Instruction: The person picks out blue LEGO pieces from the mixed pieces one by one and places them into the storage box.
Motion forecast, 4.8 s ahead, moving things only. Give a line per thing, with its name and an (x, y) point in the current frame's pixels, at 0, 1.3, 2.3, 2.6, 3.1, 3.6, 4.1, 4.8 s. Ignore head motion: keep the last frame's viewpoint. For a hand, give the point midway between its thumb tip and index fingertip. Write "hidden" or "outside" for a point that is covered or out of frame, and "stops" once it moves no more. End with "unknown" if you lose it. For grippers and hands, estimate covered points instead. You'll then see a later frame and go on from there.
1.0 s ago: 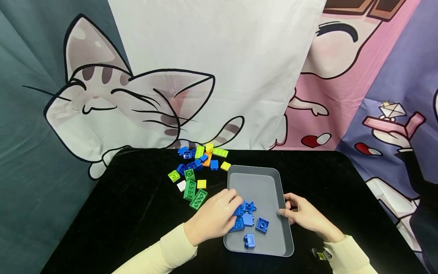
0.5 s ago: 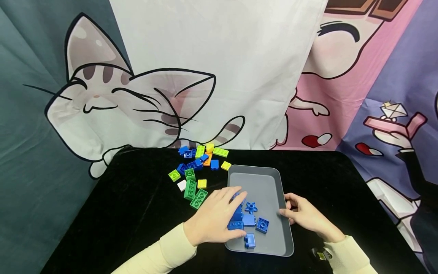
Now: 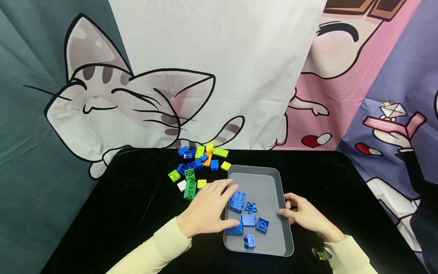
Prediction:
dark blue square brick: (182, 169) hidden (182, 168) (181, 168) (181, 166) (201, 177) (225, 198) (234, 212)
left hand: (238, 205) (188, 170) (182, 170) (181, 168) (181, 167) (202, 178) (226, 199) (236, 213)

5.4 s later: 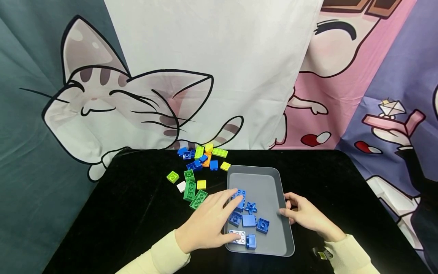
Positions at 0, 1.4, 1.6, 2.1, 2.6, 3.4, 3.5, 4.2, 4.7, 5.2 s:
blue smooth-sided brick: (214, 165) (214, 165) (215, 166) (217, 166) (217, 168) (218, 171) (219, 173) (242, 197) (255, 209) (257, 215)
left hand: (242, 218) (222, 174) (219, 170) (216, 168) (215, 167) (217, 172) (219, 173) (242, 198) (255, 209) (263, 214)

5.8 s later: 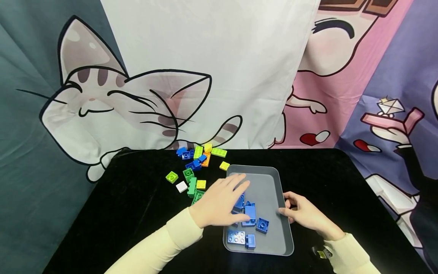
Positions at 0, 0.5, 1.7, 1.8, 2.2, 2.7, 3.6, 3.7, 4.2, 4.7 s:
blue square brick: (196, 164) (196, 164) hidden hidden hidden (208, 168) (236, 183) (238, 186) (248, 193) (253, 195)
left hand: (249, 200) (226, 179) (198, 164) (198, 164) (198, 164) (206, 166) (237, 182) (239, 184) (249, 192) (254, 196)

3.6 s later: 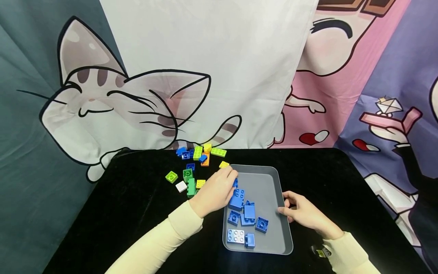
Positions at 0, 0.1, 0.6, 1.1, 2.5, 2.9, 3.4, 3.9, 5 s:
blue square brick: (235, 183) (238, 185) (247, 192) (253, 193) stops
small dark blue brick: (190, 167) (190, 167) (190, 167) (190, 167) hidden hidden hidden hidden (235, 185)
left hand: (236, 182) (239, 184) (248, 192) (254, 195) (204, 169) (196, 168) (193, 166) (197, 165) (236, 185)

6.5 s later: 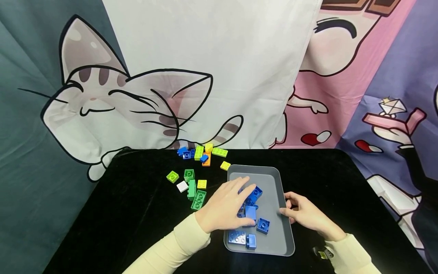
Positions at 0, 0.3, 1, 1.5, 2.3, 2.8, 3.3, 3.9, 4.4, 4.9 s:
small light blue brick: (205, 158) (205, 158) (205, 158) hidden hidden hidden (218, 167) hidden hidden hidden
left hand: (255, 205) (251, 200) (234, 178) (215, 162) (205, 162) (205, 162) (217, 167) (244, 196) (254, 219) (259, 232)

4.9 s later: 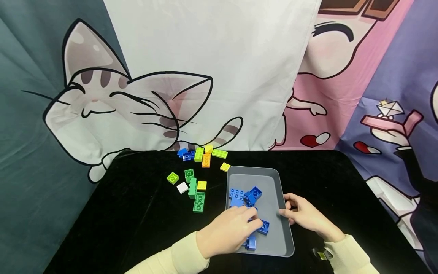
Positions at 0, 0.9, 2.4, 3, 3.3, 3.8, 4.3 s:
dark blue square brick: (187, 157) (187, 157) (187, 157) (189, 157) (188, 157) (188, 157) (210, 163)
left hand: (258, 233) (261, 231) (210, 165) (190, 155) (187, 157) (187, 157) (209, 163)

